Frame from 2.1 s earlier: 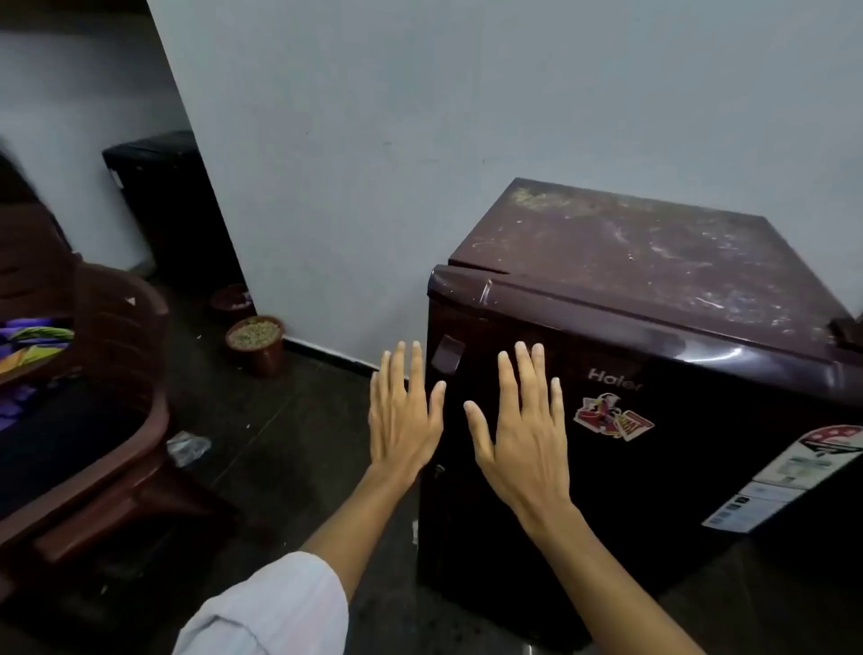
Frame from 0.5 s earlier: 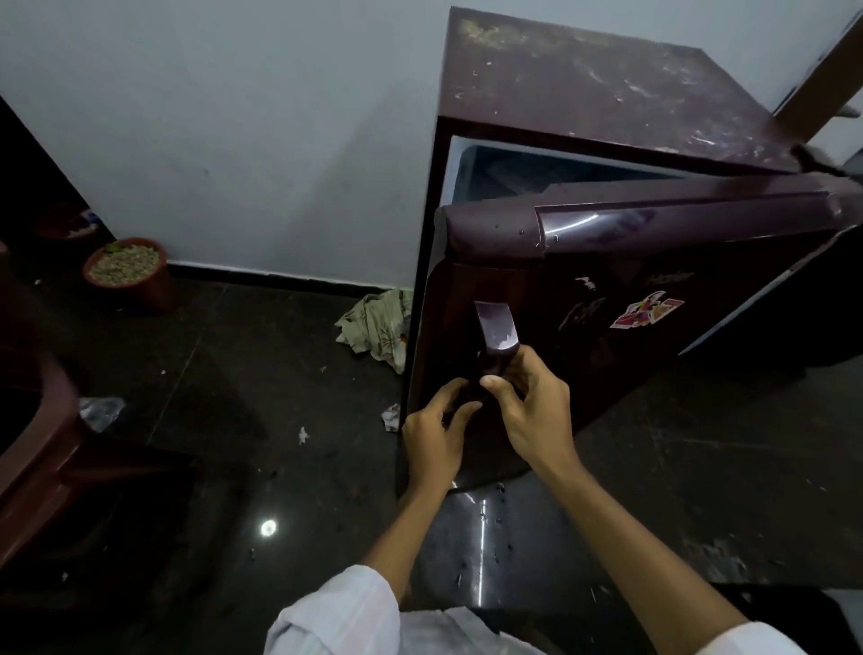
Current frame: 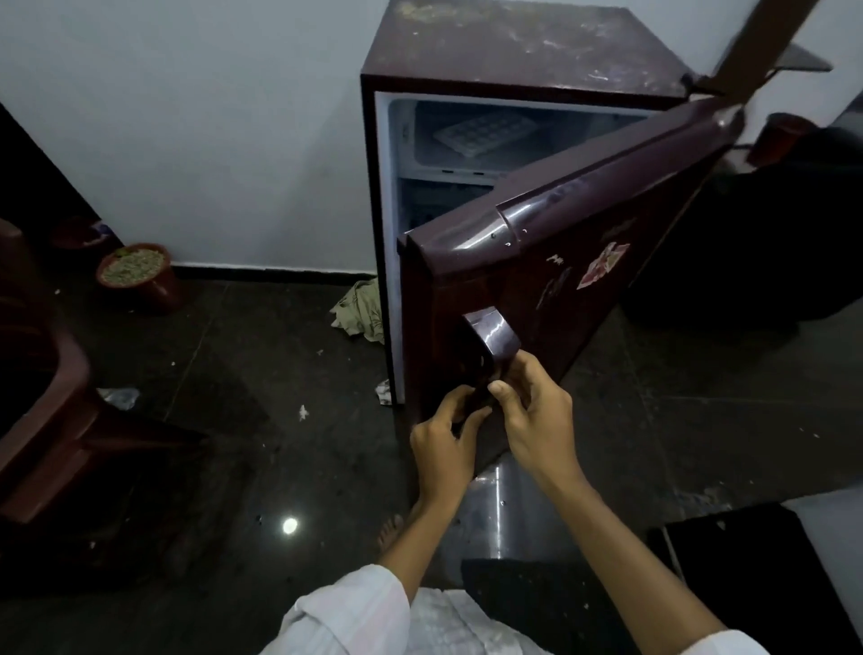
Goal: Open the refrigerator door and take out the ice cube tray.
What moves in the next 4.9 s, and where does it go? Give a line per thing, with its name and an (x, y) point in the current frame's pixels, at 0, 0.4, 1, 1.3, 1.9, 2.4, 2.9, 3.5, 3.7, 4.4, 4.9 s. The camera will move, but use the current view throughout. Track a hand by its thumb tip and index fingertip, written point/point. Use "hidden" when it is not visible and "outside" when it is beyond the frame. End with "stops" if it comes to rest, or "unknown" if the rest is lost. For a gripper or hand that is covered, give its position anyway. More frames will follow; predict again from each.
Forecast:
maroon refrigerator door: (560, 277) (577, 303) (631, 343) (663, 342) (693, 356) (720, 338) stops
left hand: (485, 406)/(472, 384) (582, 503)/(584, 459) (736, 612)/(775, 581) (722, 562)/(744, 510) (860, 603)/outside (791, 557)/(797, 498) (609, 427)/(595, 378) (488, 236)/(475, 206) (484, 192)/(470, 170) (466, 139)/(453, 151) (457, 144)/(454, 146)
right hand: (494, 382)/(489, 359) (626, 466)/(624, 424) (843, 575)/(862, 556) (790, 556)/outside outside (805, 558)/(827, 531) (616, 450)/(645, 403) (517, 250)/(544, 217) (509, 202)/(532, 171) (504, 139)/(520, 119) (502, 130)/(515, 116)

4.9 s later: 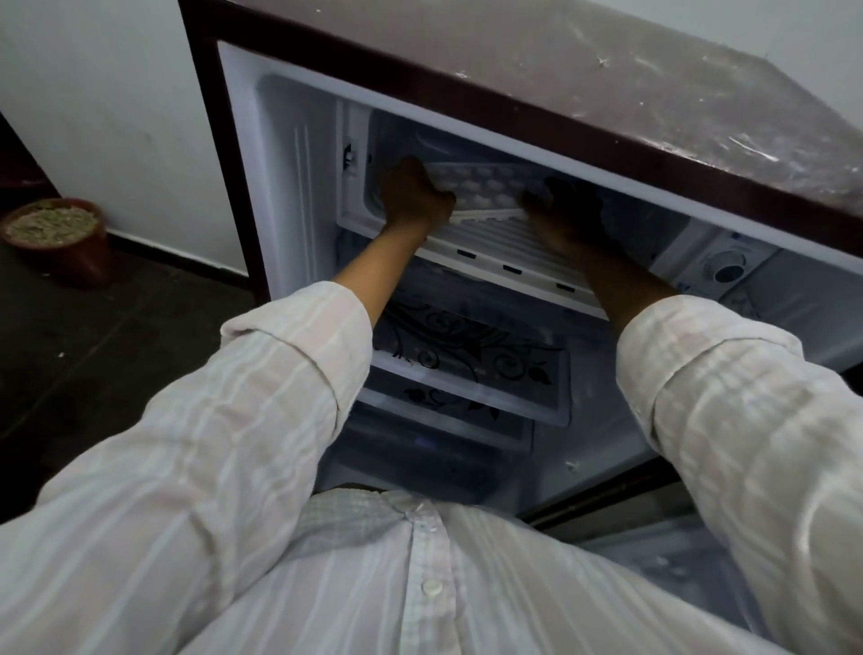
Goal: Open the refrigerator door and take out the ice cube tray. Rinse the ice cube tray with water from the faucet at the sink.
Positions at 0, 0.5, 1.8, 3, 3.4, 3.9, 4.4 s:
white ice cube tray: (485, 190) (472, 213) (415, 476) hidden hidden hidden hidden
left hand: (444, 196)/(437, 199) (391, 228)/(395, 220) (315, 399)/(326, 382) unknown
right hand: (526, 192)/(554, 176) (539, 210)/(550, 203) (508, 556)/(543, 543) unknown

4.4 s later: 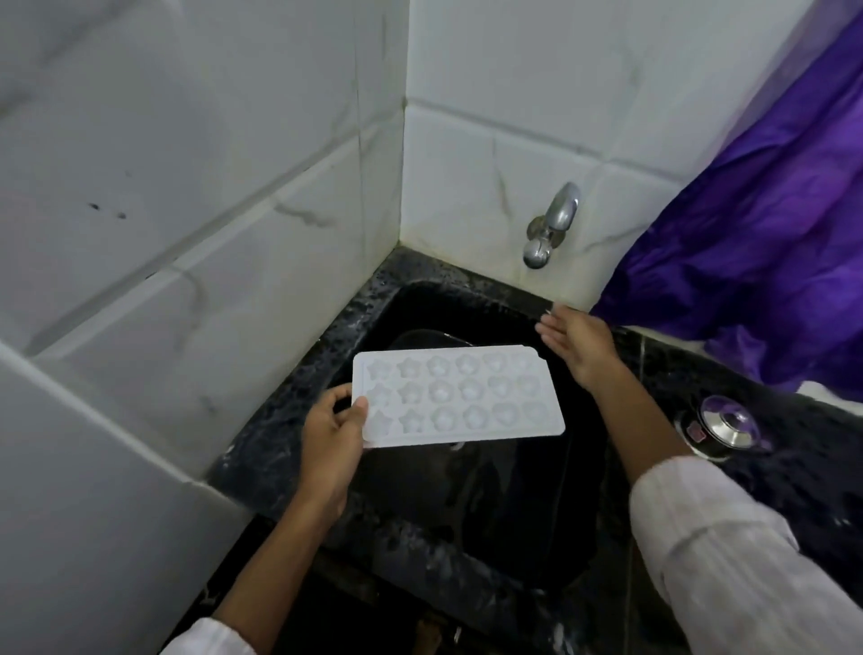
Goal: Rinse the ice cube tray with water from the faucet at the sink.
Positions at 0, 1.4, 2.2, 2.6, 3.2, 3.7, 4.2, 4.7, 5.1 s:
white ice cube tray: (457, 396) (482, 315) (479, 313) (473, 318) (467, 313) (470, 315) (472, 313) (471, 309) (465, 308)
left hand: (360, 397)/(362, 387) (399, 313)/(402, 307) (406, 307)/(408, 302) (402, 311)/(403, 304) (388, 315)/(392, 309) stops
right hand: (550, 306)/(545, 313) (528, 238)/(534, 250) (540, 299)/(530, 290) (529, 306)/(522, 293) (550, 243)/(542, 255) (537, 259)/(530, 259) (533, 253)/(530, 261) (534, 247)/(530, 260) (557, 277)/(554, 277)

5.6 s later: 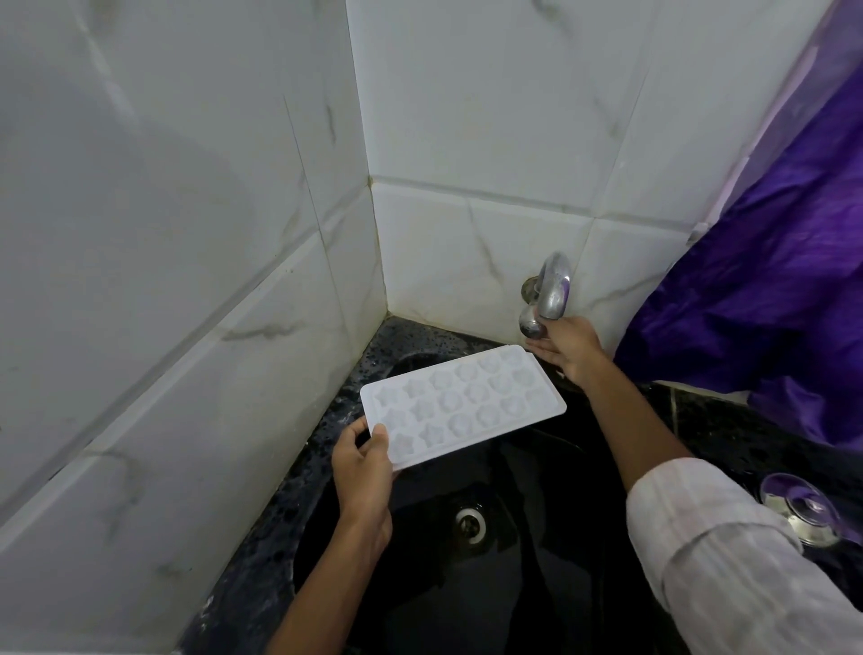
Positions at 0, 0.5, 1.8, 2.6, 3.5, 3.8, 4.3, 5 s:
right hand: (532, 312)/(532, 322) (527, 313)/(535, 326) (528, 395)/(525, 392) (519, 411)/(517, 376) (517, 421)/(513, 370) (518, 423)/(515, 368) (522, 439)/(516, 355) (538, 417)/(540, 387)

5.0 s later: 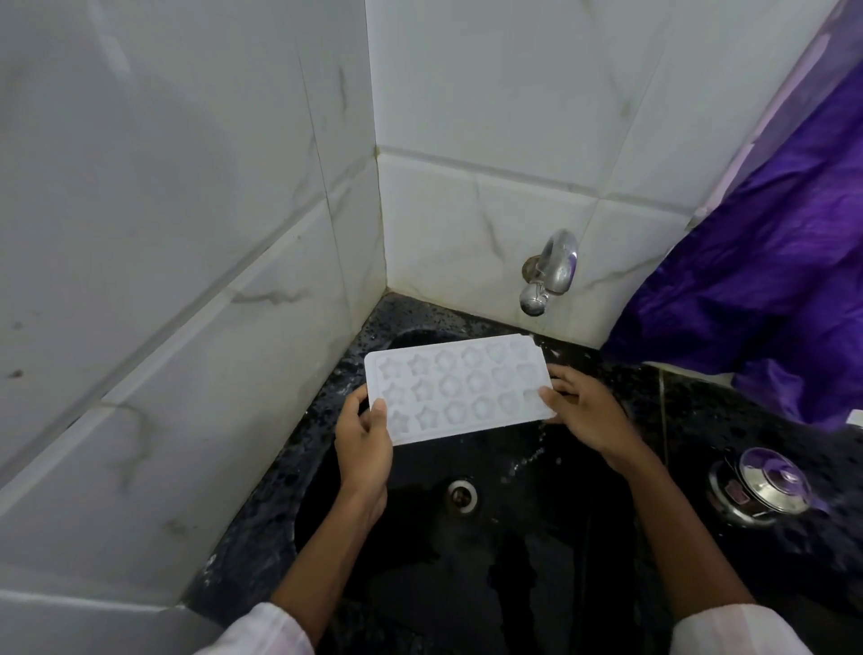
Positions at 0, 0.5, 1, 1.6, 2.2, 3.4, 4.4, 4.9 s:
white ice cube tray: (460, 389) (466, 400) (479, 399) (481, 411) (481, 385) (482, 384) (483, 364) (480, 364)
left hand: (376, 400)/(378, 385) (379, 413)/(382, 399) (385, 409)/(388, 396) (408, 414)/(411, 393) (415, 385)/(421, 376) (416, 384)/(423, 371) (410, 372)/(416, 360) (416, 370)/(421, 357)
right hand: (537, 390)/(539, 362) (543, 410)/(549, 397) (555, 410)/(562, 397) (560, 417)/(570, 386) (530, 372)/(541, 329) (527, 369)/(545, 316) (529, 364)/(552, 316) (540, 363)/(546, 311)

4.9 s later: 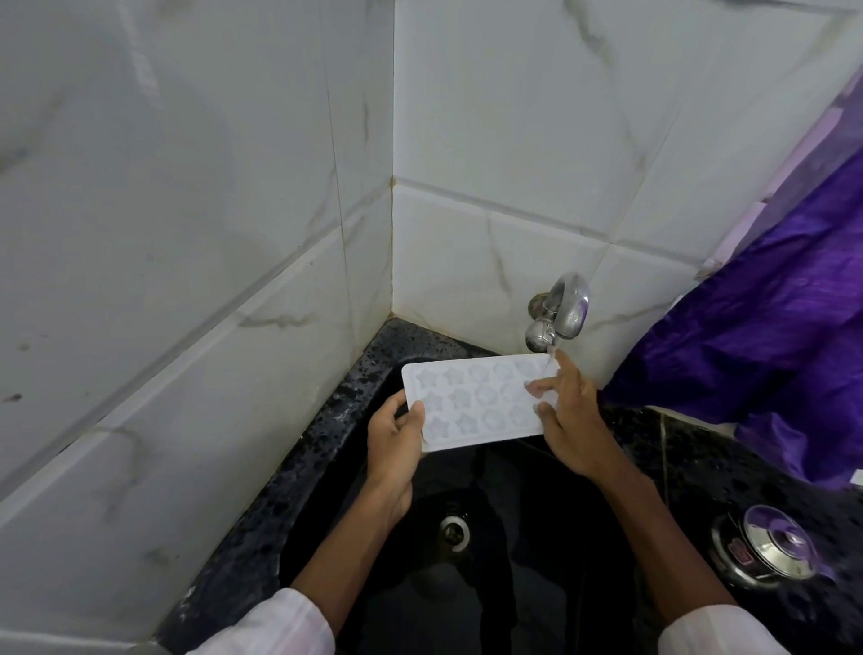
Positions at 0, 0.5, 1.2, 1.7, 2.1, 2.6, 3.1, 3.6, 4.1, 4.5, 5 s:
white ice cube tray: (484, 401) (481, 403) (478, 394) (473, 393) (476, 394) (477, 396) (476, 402) (485, 428) (487, 426) (486, 422) (493, 407)
left hand: (419, 403)/(424, 390) (418, 402)/(423, 388) (409, 402)/(410, 392) (405, 400)/(408, 388) (410, 400)/(411, 388) (411, 404)/(410, 391) (407, 409)/(410, 396) (410, 429)/(415, 416) (407, 425)/(414, 408) (401, 423)/(403, 403) (400, 403)/(404, 384)
right hand: (544, 404)/(553, 351) (543, 405)/(537, 356) (537, 401)/(548, 379) (515, 416)/(525, 389) (512, 419)/(527, 381) (518, 419)/(532, 375) (517, 431)/(531, 385) (570, 429)/(560, 420) (565, 443)/(569, 432) (563, 443)/(571, 433) (567, 431)/(579, 421)

